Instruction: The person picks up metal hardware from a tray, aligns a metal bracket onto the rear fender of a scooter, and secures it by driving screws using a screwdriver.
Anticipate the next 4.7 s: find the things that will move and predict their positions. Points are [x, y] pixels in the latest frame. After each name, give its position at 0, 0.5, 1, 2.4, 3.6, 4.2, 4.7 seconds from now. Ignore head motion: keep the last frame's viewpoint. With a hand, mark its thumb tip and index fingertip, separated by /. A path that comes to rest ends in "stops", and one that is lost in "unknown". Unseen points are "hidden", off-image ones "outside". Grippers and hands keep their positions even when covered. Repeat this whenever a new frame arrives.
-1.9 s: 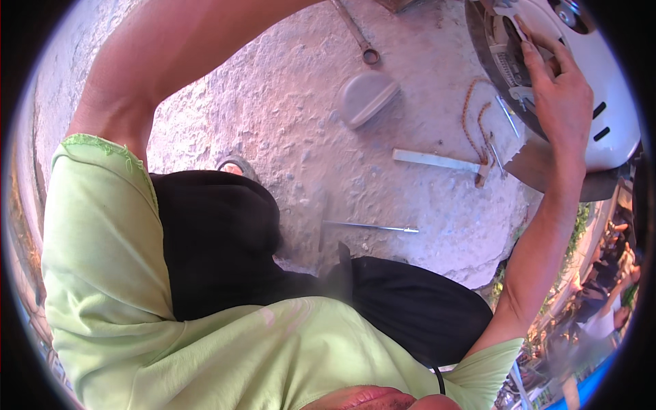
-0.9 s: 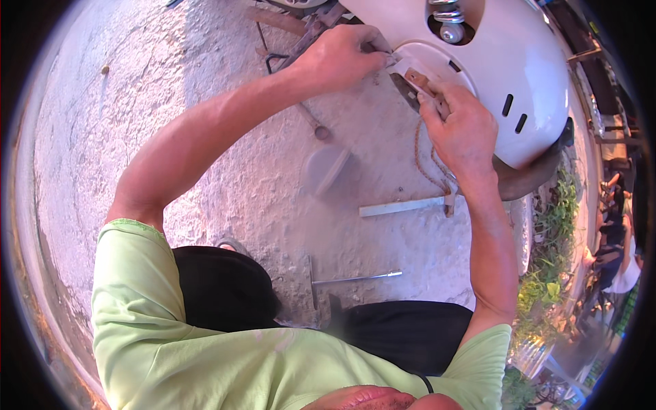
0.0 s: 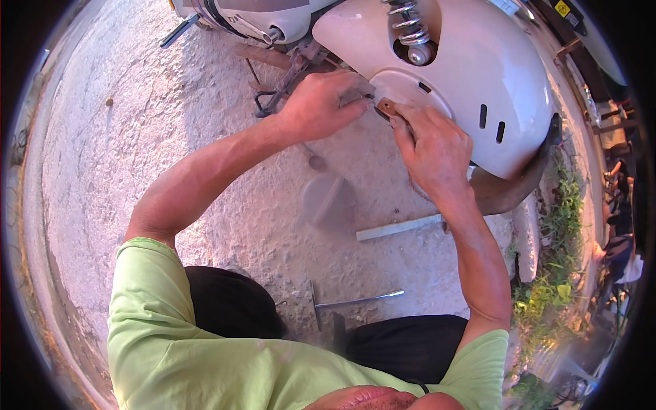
left hand: [361, 104]/[370, 86] [361, 103]/[370, 86] [368, 98]/[381, 87] [376, 102]/[387, 92] [375, 97]/[386, 92] [381, 101]/[380, 92] [380, 102]/[382, 90]

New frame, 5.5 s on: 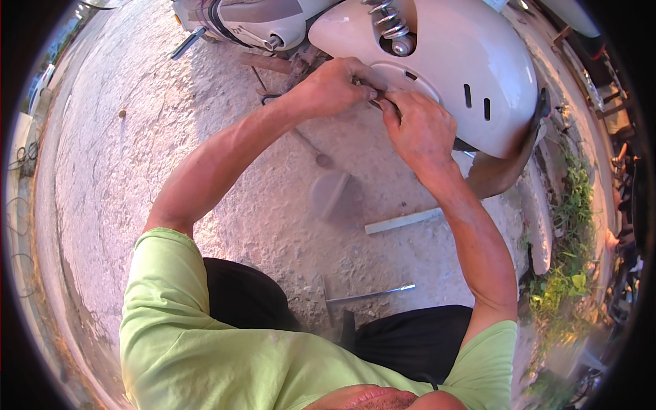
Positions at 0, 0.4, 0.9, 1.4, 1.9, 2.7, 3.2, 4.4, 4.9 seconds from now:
yellow-handled screwdriver: hidden hidden hidden hidden hidden hidden hidden [450, 173] [409, 219]
left hand: [378, 97]/[378, 86] [376, 96]/[378, 83] [371, 92]/[372, 83] [367, 90]/[367, 83] [372, 93]/[367, 86] [348, 133]/[353, 126] [354, 229]/[354, 223] [368, 223]/[374, 206] [400, 230]/[421, 197]
right hand: [386, 103]/[396, 103] [387, 103]/[396, 104] [384, 104]/[392, 102] [384, 104]/[395, 104] [385, 103]/[394, 104] [398, 208]/[398, 196] [429, 187]/[434, 182] [440, 195]/[442, 185] [414, 227]/[415, 202]

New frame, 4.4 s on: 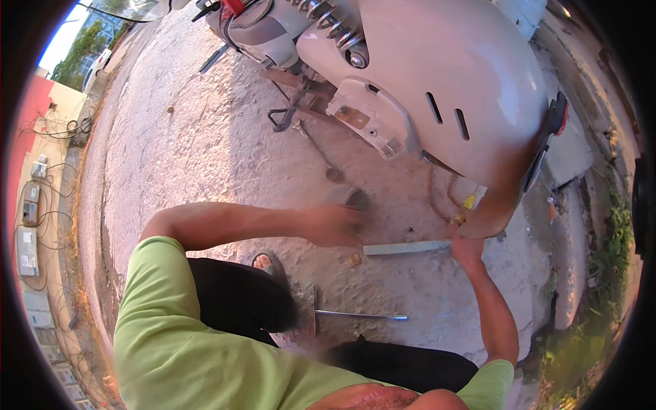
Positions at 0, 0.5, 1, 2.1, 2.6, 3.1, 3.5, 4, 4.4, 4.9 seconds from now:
yellow-handled screwdriver: [469, 202] [397, 248] [329, 56] [329, 54] [351, 49] [373, 61] [368, 56] [362, 54] [364, 52] [367, 51]
small metal screw: [344, 111] [344, 111] [344, 111] [347, 110] [340, 110] [341, 112] [338, 111] [330, 113] stops
left hand: [355, 244]/[366, 227] [367, 258]/[399, 226] [281, 20]/outside [275, 9]/[274, 6] outside [363, 12]/outside outside outside outside [338, 11]/outside
right hand: [455, 225]/[459, 214] [376, 258]/[383, 231] [385, 150]/[387, 137] [388, 152]/[385, 137] [387, 153]/[385, 138] [389, 154]/[387, 140] [389, 155]/[387, 140] [390, 156]/[386, 138] [390, 159]/[386, 137] [390, 163]/[388, 137]

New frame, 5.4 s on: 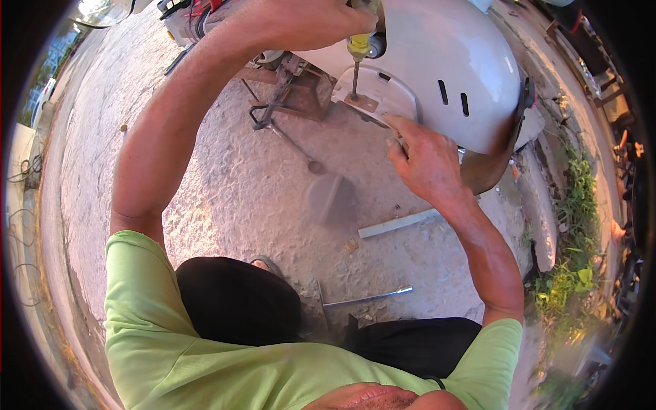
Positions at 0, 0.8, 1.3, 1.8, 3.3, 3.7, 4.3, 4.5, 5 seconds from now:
yellow-handled screwdriver: [359, 46] [358, 47] [360, 49] [357, 48] [353, 88] [355, 73] [358, 49] [365, 46] [372, 44]
left hand: [389, 15]/outside [403, 11]/outside [383, 12]/outside [378, 21]/outside [385, 19]/outside unknown
right hand: [396, 144]/[390, 119] [396, 144]/[390, 118] [399, 147]/[393, 121] [399, 148]/[390, 119] [372, 216]/[366, 200] [367, 221]/[360, 210] [379, 17]/outside [360, 10]/outside [367, 6]/outside

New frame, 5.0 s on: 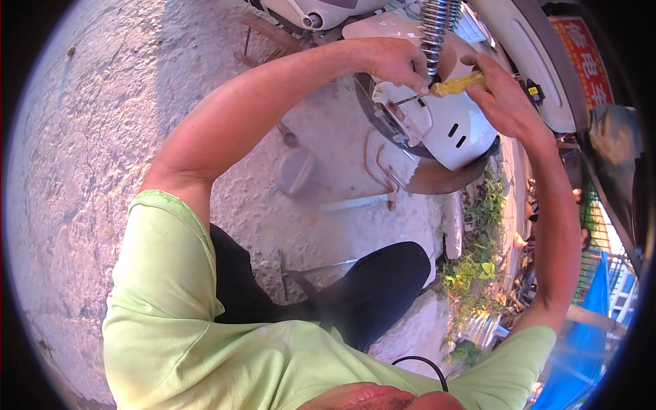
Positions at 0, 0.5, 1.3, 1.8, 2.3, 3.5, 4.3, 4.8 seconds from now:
left hand: [422, 92]/[416, 79] [388, 92]/[369, 88] [392, 99]/[390, 105] stops
right hand: [465, 72]/[467, 62] [448, 61]/[455, 49] [447, 61]/[453, 44] [448, 62]/[457, 47] [452, 62]/[460, 52] [447, 61]/[452, 47] [446, 57]/[452, 40] [452, 62]/[456, 46]

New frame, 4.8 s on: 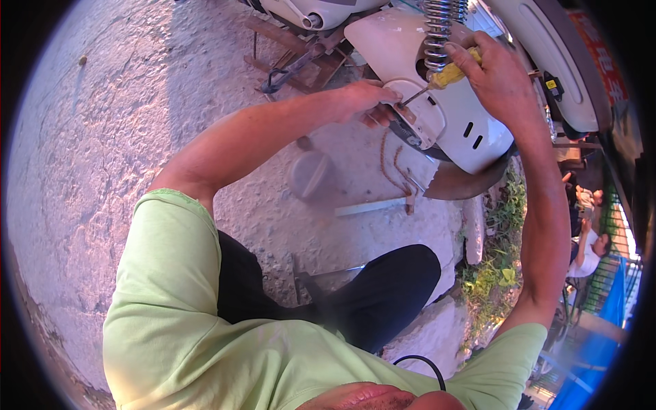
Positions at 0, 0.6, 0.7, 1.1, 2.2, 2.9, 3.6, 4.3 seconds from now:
left hand: [400, 96]/[398, 107] [400, 97]/[396, 106] [399, 97]/[396, 106] [399, 97]/[395, 104] [484, 49]/[476, 42] [486, 27]/[477, 38] [495, 39]/[482, 50] [486, 30]/[473, 48]
right hand: [461, 55]/[465, 38] [450, 51]/[454, 40] [450, 54]/[453, 42] [451, 53]/[456, 32] [445, 67]/[456, 58] [421, 153]/[412, 155] [423, 127]/[408, 126] [413, 117]/[402, 115]

